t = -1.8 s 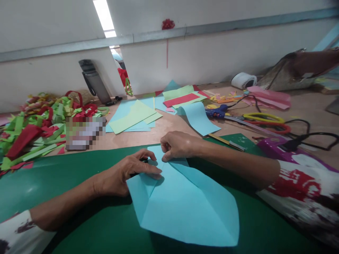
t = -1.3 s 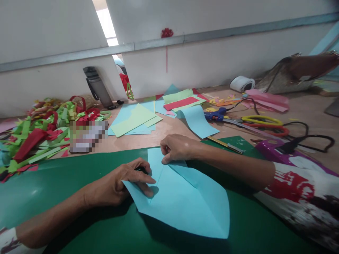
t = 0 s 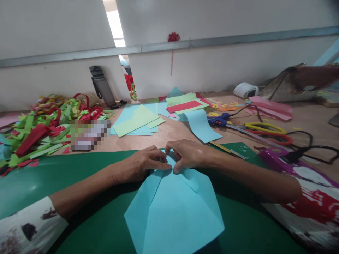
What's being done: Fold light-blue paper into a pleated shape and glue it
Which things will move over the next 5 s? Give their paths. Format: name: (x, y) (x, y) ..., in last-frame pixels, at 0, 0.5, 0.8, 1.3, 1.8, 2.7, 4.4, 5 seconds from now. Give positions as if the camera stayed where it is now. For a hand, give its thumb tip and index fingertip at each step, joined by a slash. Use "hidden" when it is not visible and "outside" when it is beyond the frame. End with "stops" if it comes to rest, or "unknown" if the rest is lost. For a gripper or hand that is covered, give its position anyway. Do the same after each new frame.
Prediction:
light-blue pleated paper sheet: (174, 207) (178, 199) (180, 200) (181, 202) (182, 204) (176, 204) (160, 185) (177, 185)
left hand: (160, 168)/(173, 169) (161, 169)/(171, 171) (159, 170)/(168, 172) (150, 173)/(159, 172) (150, 169)/(167, 170) (162, 168)/(161, 146) (160, 147)/(159, 148) (164, 149)/(162, 150)
right hand: (175, 174)/(167, 155) (184, 188)/(165, 159) (182, 188)/(164, 157) (176, 158)/(177, 165) (178, 165)/(178, 160) (176, 165)/(170, 140) (170, 135)/(172, 127) (172, 155)/(171, 149)

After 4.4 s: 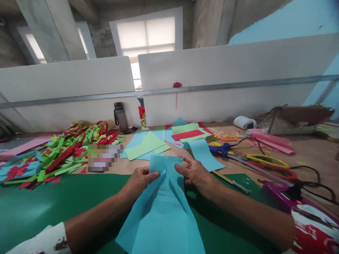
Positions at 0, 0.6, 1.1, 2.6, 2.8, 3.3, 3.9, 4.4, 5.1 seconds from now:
light-blue pleated paper sheet: (163, 210) (179, 211) (178, 216) (176, 219) (177, 220) (181, 217) (178, 212) (174, 216) (165, 211)
left hand: (164, 172)/(164, 173) (168, 174)/(167, 176) (169, 183)/(166, 179) (172, 184)/(172, 177) (174, 184)/(171, 179) (169, 196)/(169, 194) (165, 205)/(162, 202) (175, 185)/(175, 177) (163, 175)/(162, 172)
right hand: (173, 162)/(175, 155) (174, 180)/(174, 175) (172, 183)/(172, 181) (169, 182)/(172, 178) (169, 183)/(172, 176) (171, 176)/(179, 173) (173, 173)/(180, 170) (167, 183)/(168, 174) (177, 199)/(168, 188)

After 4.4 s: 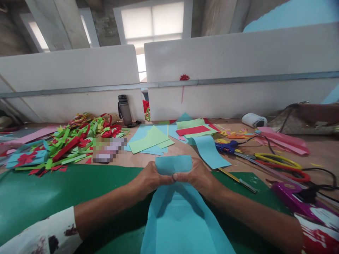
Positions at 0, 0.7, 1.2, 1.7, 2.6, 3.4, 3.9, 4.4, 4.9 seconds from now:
light-blue pleated paper sheet: (180, 212) (171, 206) (178, 208) (173, 207) (174, 215) (172, 217) (172, 218) (174, 219) (177, 227)
left hand: (182, 181)/(181, 172) (169, 170)/(168, 167) (175, 176)/(175, 166) (175, 174)/(172, 169) unknown
right hand: (173, 178)/(174, 169) (182, 195)/(173, 183) (173, 174)/(173, 176) (175, 177)/(176, 175) (177, 177)/(172, 173) (190, 189)/(178, 197) (176, 165)/(183, 184) (186, 210)/(168, 175) (181, 181)/(178, 187)

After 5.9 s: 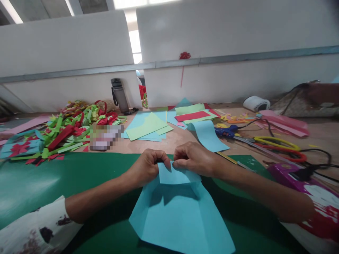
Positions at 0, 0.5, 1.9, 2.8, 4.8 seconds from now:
light-blue pleated paper sheet: (179, 210) (179, 212) (182, 214) (176, 198) (204, 177)
left hand: (171, 171)/(170, 170) (177, 172)/(173, 166) (168, 175)/(167, 174) (118, 130)/(117, 124) (168, 139)/(171, 151)
right hand: (176, 165)/(178, 166) (178, 166)/(182, 170) (176, 168)/(177, 173) (177, 170)/(180, 174) (172, 152)/(183, 157)

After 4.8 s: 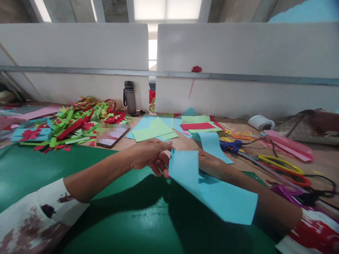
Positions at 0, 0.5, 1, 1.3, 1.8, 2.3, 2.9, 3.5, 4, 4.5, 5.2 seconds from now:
light-blue pleated paper sheet: (209, 187) (198, 194) (194, 201) (200, 201) (196, 211) (187, 199) (186, 204) (177, 208) (187, 200) (184, 203) (182, 201)
left hand: (179, 145)/(178, 157) (175, 147)/(175, 158) (178, 153)/(173, 165) (172, 161)/(179, 158) (174, 169)/(178, 169) (175, 158)/(166, 162) (177, 155)/(169, 163) (172, 159)/(165, 156) (189, 191)/(180, 206) (184, 242)/(176, 210) (164, 161)/(164, 169)
right hand: (179, 158)/(189, 165) (180, 161)/(190, 167) (180, 161)/(190, 167) (181, 160)/(190, 167) (178, 166)/(191, 171) (213, 136)/(191, 157) (187, 159)/(186, 165) (186, 171)/(188, 150) (187, 179)/(179, 183) (183, 171)/(177, 171) (180, 178)/(175, 174)

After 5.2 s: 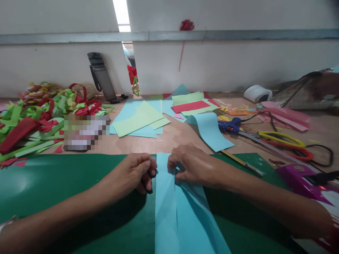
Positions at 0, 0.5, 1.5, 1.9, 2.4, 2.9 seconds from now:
light-blue pleated paper sheet: (183, 212) (183, 215) (191, 229) (190, 229) (189, 224) (186, 222)
left hand: (155, 162)/(156, 172) (153, 180)/(157, 188) (159, 191)/(152, 186) (153, 187)/(154, 187) (154, 184)/(153, 183) (154, 185)/(155, 187)
right hand: (177, 178)/(171, 174) (173, 178)/(170, 183) (168, 177)/(169, 182) (172, 177)/(171, 180) (171, 175)/(173, 180) (164, 181)/(172, 180)

